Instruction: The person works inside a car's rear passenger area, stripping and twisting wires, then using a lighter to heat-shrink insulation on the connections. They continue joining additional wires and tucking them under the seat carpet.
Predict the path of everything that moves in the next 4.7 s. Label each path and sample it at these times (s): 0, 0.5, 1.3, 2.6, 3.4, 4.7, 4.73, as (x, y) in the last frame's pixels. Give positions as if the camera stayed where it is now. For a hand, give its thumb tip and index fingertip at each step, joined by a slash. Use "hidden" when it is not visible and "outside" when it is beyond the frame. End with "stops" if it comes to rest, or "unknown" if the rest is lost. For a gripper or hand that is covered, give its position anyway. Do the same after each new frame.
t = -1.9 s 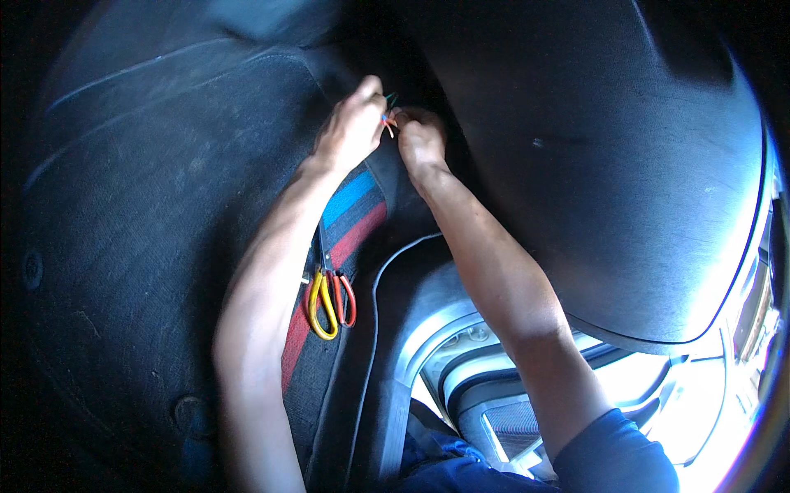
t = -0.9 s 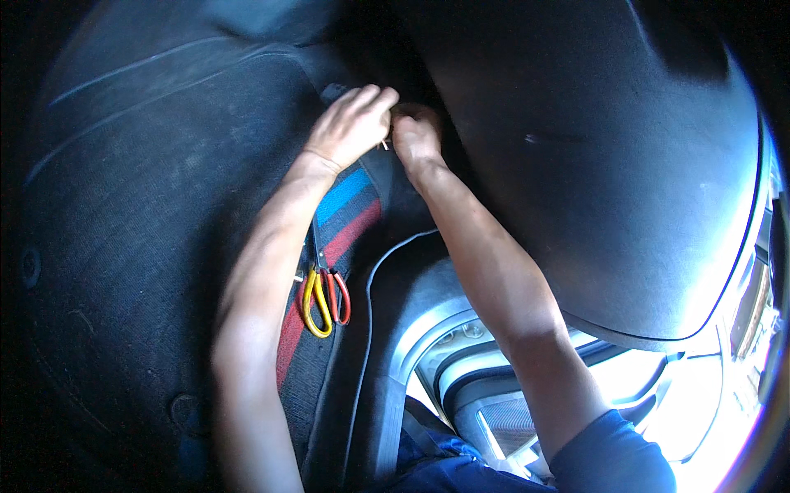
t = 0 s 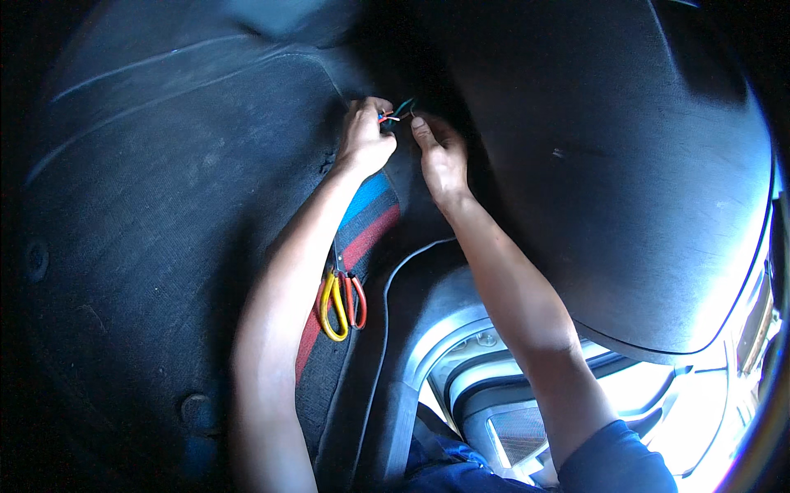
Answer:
red and blue wire lead with black plug: (386, 118) (400, 122) (412, 120) (400, 138) (424, 117) (394, 140) (395, 141)
green wire harness with gray connector: (404, 107) (410, 108) (416, 107) (424, 107) hidden (408, 116) (408, 116)
left hand: (384, 131)/(386, 107) (398, 132)/(395, 112) (404, 104)/(401, 99) (421, 116)/(419, 114) (424, 123)/(424, 111) (393, 108)/(415, 88) (394, 107)/(416, 89)
right hand: (414, 122)/(414, 117) (408, 126)/(408, 124) (427, 119)/(434, 116) (432, 123)/(437, 124) (432, 128)/(439, 125) (432, 136)/(434, 136) (433, 137)/(436, 136)

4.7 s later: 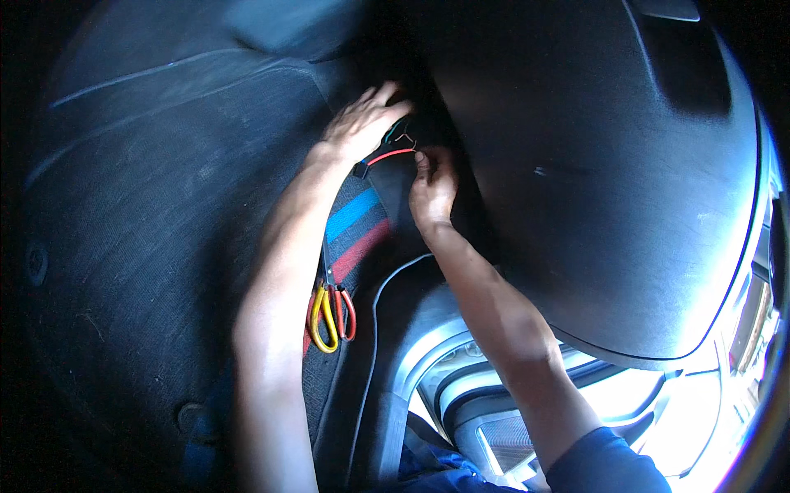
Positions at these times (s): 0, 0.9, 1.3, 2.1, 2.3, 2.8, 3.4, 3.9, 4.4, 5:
red and blue wire lead with black plug: (383, 157) (392, 146) (395, 146) (401, 144) (400, 144) (415, 145) (353, 205) (422, 148) (395, 145) (386, 132)
green wire harness with gray connector: (396, 132) (402, 150) (405, 152) (399, 150) (398, 151) (416, 135) (401, 138) (387, 141) (395, 102) (402, 110)
left hand: (382, 123)/(403, 105) (409, 123)/(408, 126) (413, 124)/(410, 126) (420, 131)/(417, 130) (418, 132)/(415, 130) (405, 120)/(417, 99) (389, 127)/(399, 124) (403, 118)/(410, 110) (403, 107)/(397, 107) (398, 117)/(402, 113)
right hand: (420, 152)/(422, 151) (431, 142)/(437, 142) (432, 145)/(434, 149) (426, 135)/(427, 141) (426, 136)/(434, 142) (434, 148)/(433, 150) (376, 185)/(373, 187) (439, 154)/(440, 156) (428, 131)/(427, 131) (416, 113)/(416, 108)

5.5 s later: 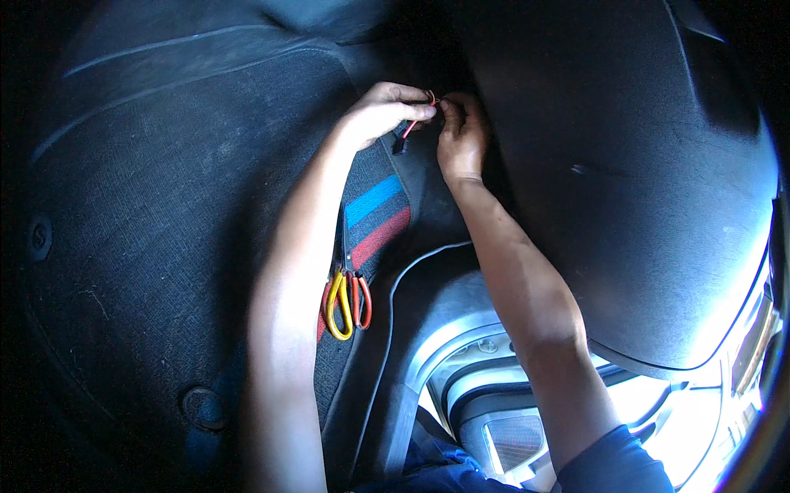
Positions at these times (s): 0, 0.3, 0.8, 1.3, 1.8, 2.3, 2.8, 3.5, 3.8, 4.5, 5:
red and blue wire lead with black plug: (410, 127) (409, 125) (408, 120) (419, 103) (425, 104) (426, 99) (425, 99) (424, 98) (425, 93) (421, 96) (411, 113)
green wire harness with gray connector: (431, 96) (429, 95) hidden hidden hidden hidden hidden hidden hidden (390, 118) (398, 122)
left hand: (433, 113)/(435, 110) (429, 111)/(430, 101) (428, 107)/(427, 98) (426, 105)/(426, 98) (425, 107)/(427, 95) (425, 106)/(426, 97) (422, 103)/(425, 94) (422, 100)/(424, 95) (422, 95)/(423, 91) (421, 93)/(421, 86) (421, 100)/(416, 104)
right hand: (447, 102)/(446, 98) (444, 102)/(444, 96) (443, 98)/(437, 99) (443, 97)/(436, 98) (442, 100)/(433, 106) (446, 96)/(430, 100) (436, 100)/(423, 103) (433, 105)/(421, 109) (438, 101)/(436, 95) (436, 89)/(435, 95) (437, 91)/(434, 96)

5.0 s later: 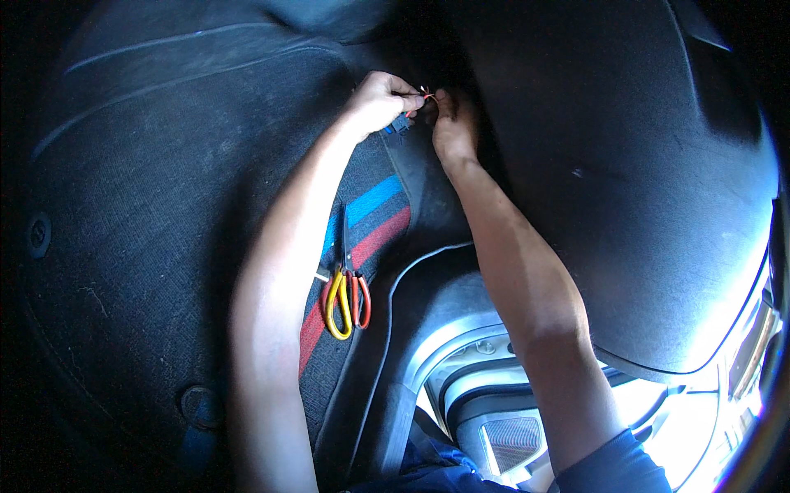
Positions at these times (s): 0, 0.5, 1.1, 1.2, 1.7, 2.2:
red and blue wire lead with black plug: (412, 113) (397, 130) (402, 131) (399, 130) (396, 131) (391, 135)
left hand: (422, 100)/(418, 105) (426, 100)/(421, 104) (423, 99)/(421, 104) (421, 97)/(416, 106) (425, 98)/(422, 105) (422, 95)/(402, 108)
right hand: (439, 92)/(436, 96) (438, 104)/(437, 90) (434, 101)/(433, 93) (433, 100)/(431, 91) (433, 106)/(433, 101) (431, 117)/(435, 112)

